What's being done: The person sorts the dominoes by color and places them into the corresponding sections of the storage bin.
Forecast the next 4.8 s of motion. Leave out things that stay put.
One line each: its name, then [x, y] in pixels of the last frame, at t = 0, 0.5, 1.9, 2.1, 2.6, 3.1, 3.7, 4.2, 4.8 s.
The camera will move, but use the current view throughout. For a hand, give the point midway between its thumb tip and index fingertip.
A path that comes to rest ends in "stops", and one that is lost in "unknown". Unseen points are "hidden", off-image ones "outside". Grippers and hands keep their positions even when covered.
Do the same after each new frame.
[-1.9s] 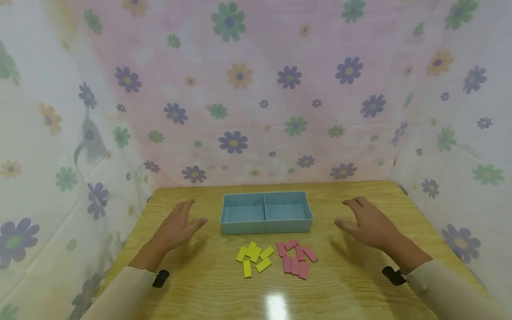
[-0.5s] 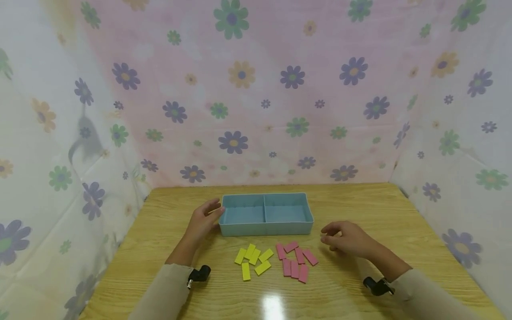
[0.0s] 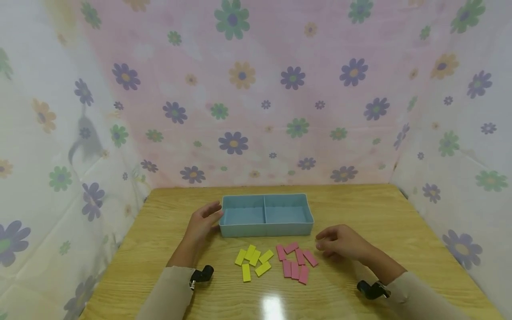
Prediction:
pink domino: [310, 259] [310, 259] [310, 259] [309, 258] [309, 259] [308, 259] [307, 260] [305, 256] [299, 248]
right hand: [321, 243] [319, 248] [315, 252] [314, 253] [312, 252] [310, 255] [309, 256] [308, 252] [302, 243]

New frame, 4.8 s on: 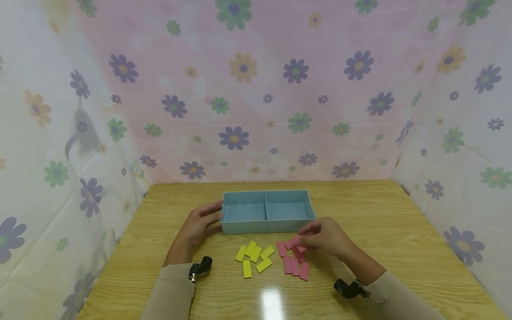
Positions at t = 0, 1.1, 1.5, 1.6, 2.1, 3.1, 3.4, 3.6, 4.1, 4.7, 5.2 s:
pink domino: [300, 244] [293, 232] [287, 225] [286, 225] [279, 217] [259, 208] [256, 208] [251, 207] [242, 205] [237, 203] [236, 206]
right hand: [303, 240] [296, 227] [291, 221] [290, 219] [283, 212] [263, 203] [259, 203] [255, 202] [246, 200] [242, 199] [241, 204]

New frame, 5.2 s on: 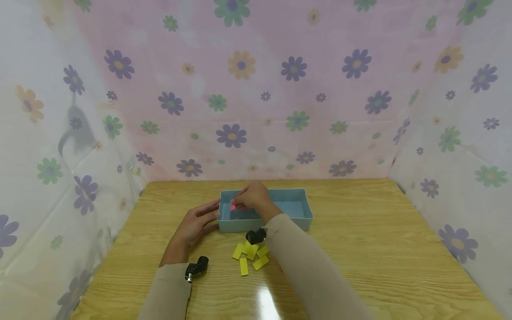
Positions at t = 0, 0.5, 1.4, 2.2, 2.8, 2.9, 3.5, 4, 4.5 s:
pink domino: [233, 204] [234, 206] [229, 213] stops
right hand: [238, 202] [239, 205] [234, 211] [235, 211] [235, 203] [236, 201] [249, 203] [269, 213] [286, 222]

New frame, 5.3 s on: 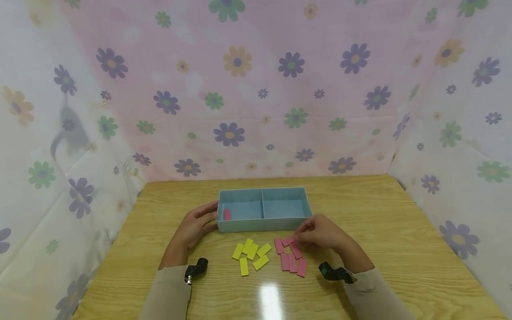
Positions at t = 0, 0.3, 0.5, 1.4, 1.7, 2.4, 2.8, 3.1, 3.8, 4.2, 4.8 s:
right hand: [300, 238] [301, 247] [300, 250] [301, 249] [302, 251] [300, 251] [301, 252] [303, 251] [302, 252] [299, 252] [295, 244]

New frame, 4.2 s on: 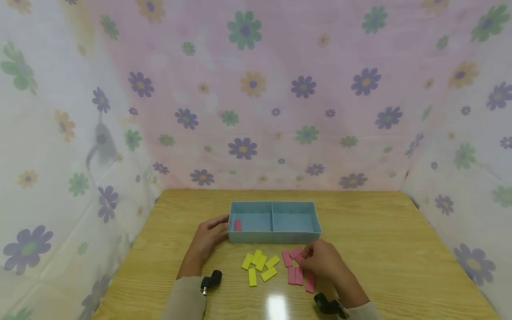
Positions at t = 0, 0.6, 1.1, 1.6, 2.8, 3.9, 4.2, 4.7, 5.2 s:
pink domino: [300, 260] [299, 256] [292, 247] [282, 232] [259, 215] [248, 218] [247, 219] [248, 220] [251, 225]
right hand: [307, 265] [303, 257] [297, 247] [287, 231] [264, 215] [252, 219] stops

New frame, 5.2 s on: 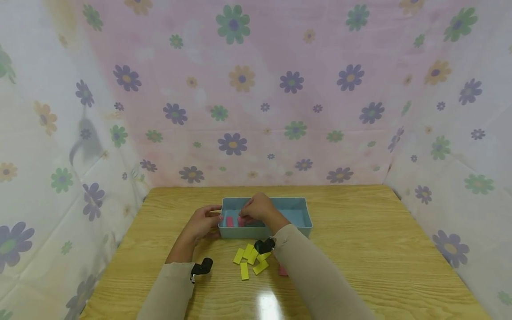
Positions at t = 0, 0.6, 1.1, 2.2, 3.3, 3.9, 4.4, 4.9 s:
right hand: [244, 215] [244, 213] [251, 210] [272, 226] [297, 257] [295, 261] stops

